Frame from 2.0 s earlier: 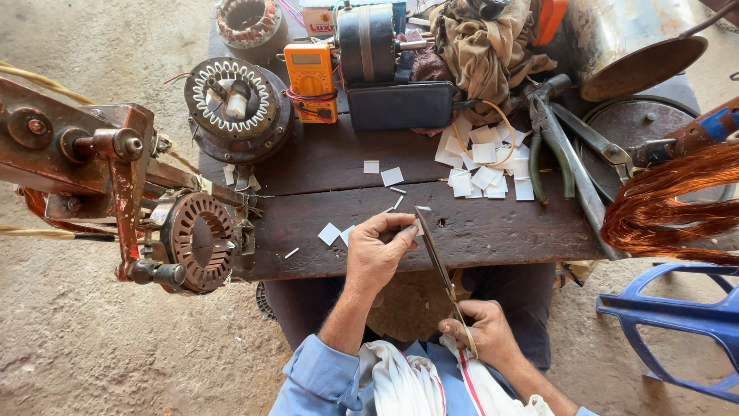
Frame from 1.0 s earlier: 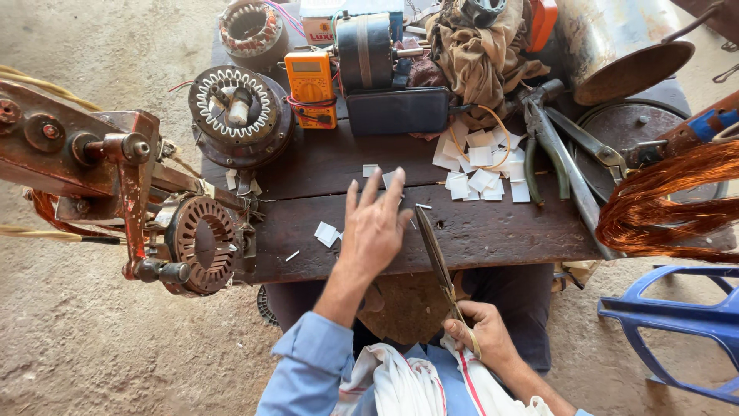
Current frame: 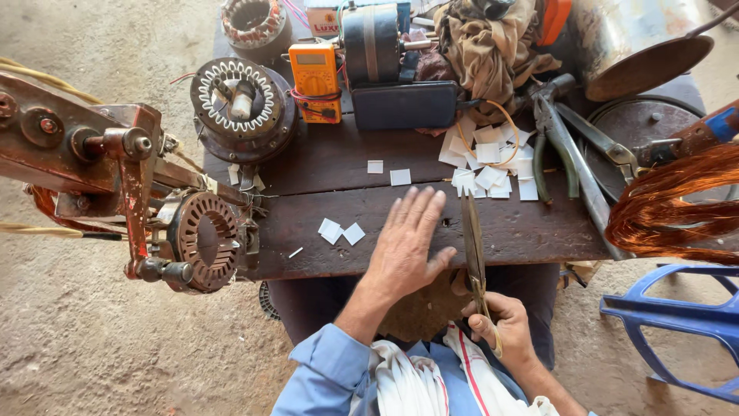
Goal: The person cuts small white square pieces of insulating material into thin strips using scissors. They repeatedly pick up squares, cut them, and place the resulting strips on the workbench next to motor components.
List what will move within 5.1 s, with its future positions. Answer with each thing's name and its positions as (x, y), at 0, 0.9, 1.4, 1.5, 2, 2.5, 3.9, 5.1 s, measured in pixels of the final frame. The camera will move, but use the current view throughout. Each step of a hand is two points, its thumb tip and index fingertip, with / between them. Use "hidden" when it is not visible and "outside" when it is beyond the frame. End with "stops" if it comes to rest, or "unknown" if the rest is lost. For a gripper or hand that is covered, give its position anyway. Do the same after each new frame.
large metal scissors: (477, 277) (468, 282) (457, 288) (453, 291) (448, 290) (448, 292) (463, 291) (446, 289)
white insulation square: (400, 177) (411, 220) (419, 249) (414, 237) (412, 231) (415, 231) (351, 231) (351, 231)
white insulation square: hidden hidden hidden hidden hidden hidden (431, 207) (415, 227)
left hand: (449, 251)/(437, 202) (450, 253)/(422, 196) (413, 253)/(417, 243) (413, 241)/(419, 227) (415, 230)/(413, 221) (416, 232)/(414, 223) (430, 206)/(432, 187) (411, 229)/(412, 216)
right hand: (474, 321)/(468, 313) (464, 318)/(459, 318) (455, 329)/(451, 323) (453, 333)/(451, 327) (441, 331)/(453, 336) (437, 331)/(453, 338) (456, 333)/(454, 329) (435, 326)/(450, 331)

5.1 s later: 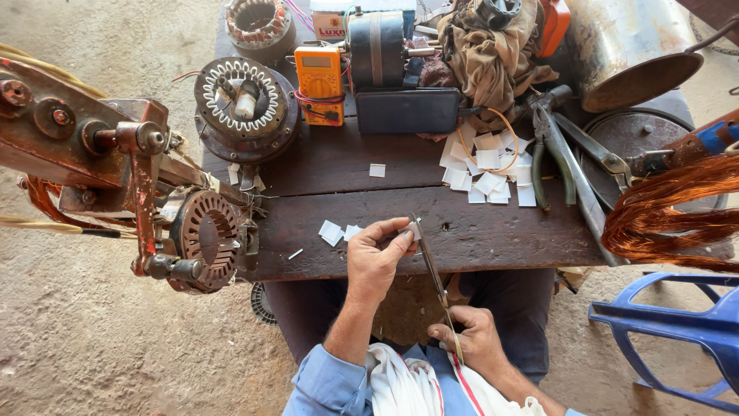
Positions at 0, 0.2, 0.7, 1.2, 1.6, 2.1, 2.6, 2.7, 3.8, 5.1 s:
large metal scissors: (441, 294) (442, 294) (479, 286) (468, 288) (445, 297) (446, 296) (443, 295) (443, 296) (447, 294) (481, 290)
white insulation square: (412, 231) (410, 234) (371, 233) (371, 233) hidden hidden hidden hidden hidden hidden
white insulation square: hidden hidden hidden (448, 178) (409, 212) (407, 227) (406, 228) (406, 229) hidden (354, 231)
left hand: (409, 233)/(409, 220) (404, 234)/(404, 225) (438, 193)/(426, 170) (451, 180)/(446, 166) (401, 214)/(411, 205) (405, 228)/(409, 212) (410, 230)/(409, 221) (410, 232)/(409, 223) (386, 230)/(382, 218) (454, 231)/(442, 202)
right hand: (430, 330)/(445, 336) (433, 330)/(443, 336) (466, 320)/(463, 319) (457, 324)/(455, 327) (444, 338)/(445, 338) (442, 336)/(448, 336) (432, 335)/(447, 332) (432, 335)/(447, 330) (443, 334)/(447, 336) (472, 327)/(466, 326)

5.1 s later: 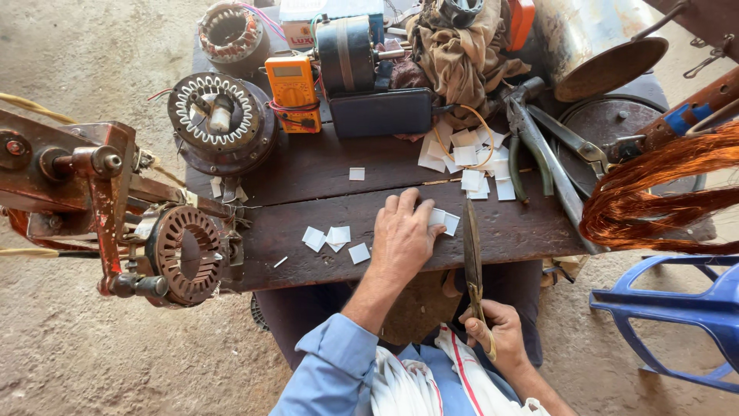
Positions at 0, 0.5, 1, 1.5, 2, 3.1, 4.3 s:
large metal scissors: (475, 285) (455, 295) (443, 293) (441, 294) (457, 293) (463, 298) (441, 296)
white insulation square: hidden (408, 213) (404, 233) (403, 236) hidden (349, 229) (349, 229)
white insulation square: (436, 217) (432, 218) (432, 218) (432, 218) (432, 218) (415, 266) (406, 237)
left hand: (443, 228)/(428, 200) (407, 217)/(408, 204) (405, 234)/(404, 225) (404, 237)/(404, 227) (377, 229)/(375, 224) (413, 270)/(412, 261) (409, 239)/(404, 228)
right hand: (467, 323)/(463, 321) (448, 335)/(450, 333) (437, 336)/(450, 332) (431, 335)/(448, 332) (446, 331)/(454, 331) (457, 341)/(460, 333) (429, 336)/(445, 331)

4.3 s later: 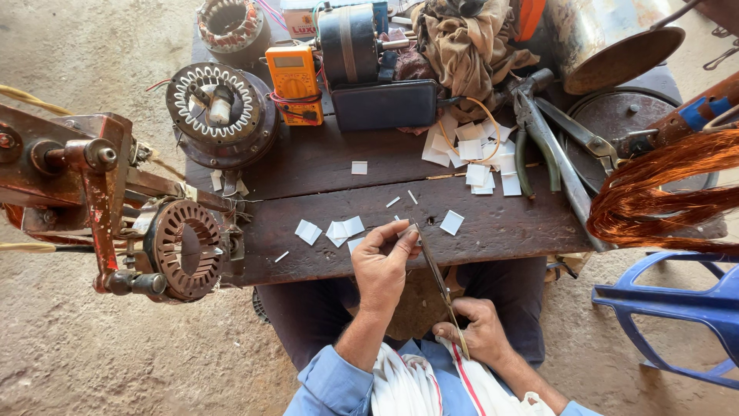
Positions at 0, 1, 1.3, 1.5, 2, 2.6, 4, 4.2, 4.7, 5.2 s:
large metal scissors: (445, 291) (445, 292) (460, 289) (483, 282) (486, 285) (463, 295) (450, 291) stops
white insulation square: (410, 232) (410, 232) (359, 245) (351, 230) stops
white insulation square: (451, 222) (451, 222) (451, 222) (451, 222) (442, 241) (423, 239) (414, 233) stops
left hand: (413, 235)/(409, 223) (412, 233)/(409, 223) (377, 229)/(372, 222) (373, 225)/(361, 210) (443, 268)/(454, 250) (417, 234)/(405, 213) (418, 240)/(415, 222) stops
right hand: (433, 332)/(449, 326) (435, 328)/(448, 328) (451, 328)/(456, 324) (470, 319)/(472, 315) (474, 323)/(477, 321) (461, 335)/(458, 327) (437, 331)/(451, 326) (438, 330)/(451, 325) (440, 328)/(449, 324) (441, 323)/(454, 329)

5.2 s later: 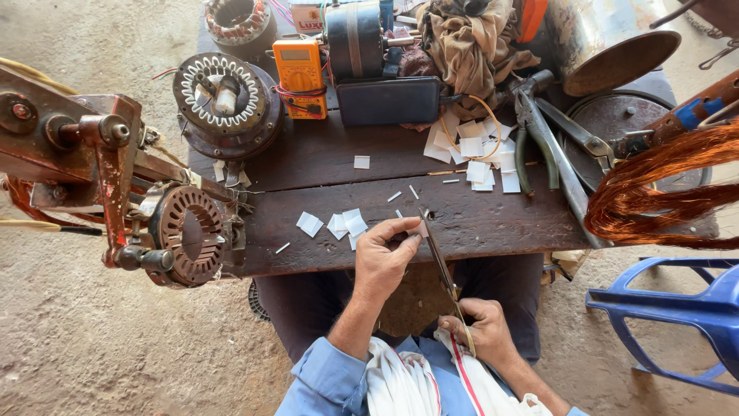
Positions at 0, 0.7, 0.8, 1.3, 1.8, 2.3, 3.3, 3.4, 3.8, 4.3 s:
large metal scissors: (450, 288) (497, 282) (501, 280) (494, 288) (476, 292) (458, 310) (431, 289) stops
white insulation square: (417, 229) (354, 204) (345, 200) stops
white insulation square: hidden hidden hidden (438, 202) (405, 223) (394, 226) stops
left hand: (419, 238)/(418, 221) (395, 210)/(388, 190) (446, 211)/(438, 177) (444, 244)/(450, 222) (407, 236)/(402, 207) (407, 221)/(407, 210) (388, 228)/(385, 219) stops
right hand: (440, 321)/(453, 328) (480, 313)/(484, 319) (484, 312)/(487, 318) (478, 323)/(480, 326) (463, 327)/(468, 330) (456, 352)/(462, 349) (425, 325)/(441, 330) (422, 325)/(437, 327) (417, 328)/(438, 325) (421, 322)/(438, 329)

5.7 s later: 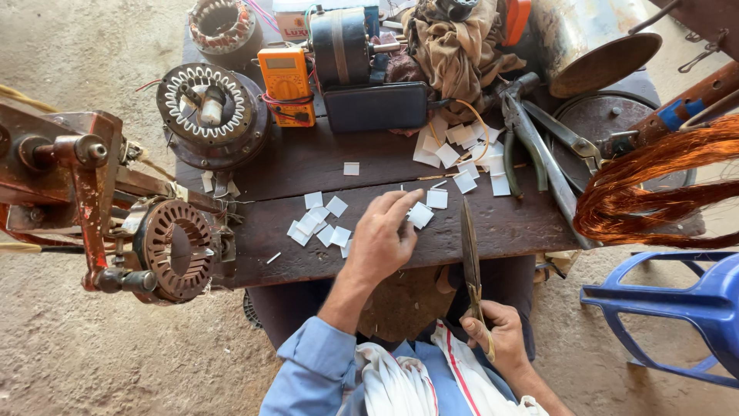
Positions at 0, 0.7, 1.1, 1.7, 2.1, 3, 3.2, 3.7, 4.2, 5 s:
large metal scissors: (473, 288) (466, 289) (461, 293) (450, 300) (448, 298) (423, 286) (423, 286) (424, 287) (422, 282) (468, 290)
white insulation square: (420, 215) (425, 215) (424, 211) (417, 205) (411, 207) (377, 225) (378, 225) (378, 226) (378, 225) (294, 211)
left hand: (413, 222)/(418, 192) (434, 217)/(427, 210) (418, 215)/(418, 201) (413, 208)/(411, 197) (407, 214)/(404, 204) (381, 232)/(376, 215) (380, 232)/(375, 216) (380, 233)/(376, 218) (381, 231)/(377, 216) (397, 235)/(381, 205)
right hand: (463, 323)/(464, 325) (456, 325)/(460, 327) (454, 330)/(455, 330) (452, 338)/(448, 341) (447, 337)/(445, 336) (414, 326)/(435, 322) (412, 327)/(432, 322) (414, 325)/(434, 322) (415, 317)/(428, 319) (460, 327)/(463, 326)

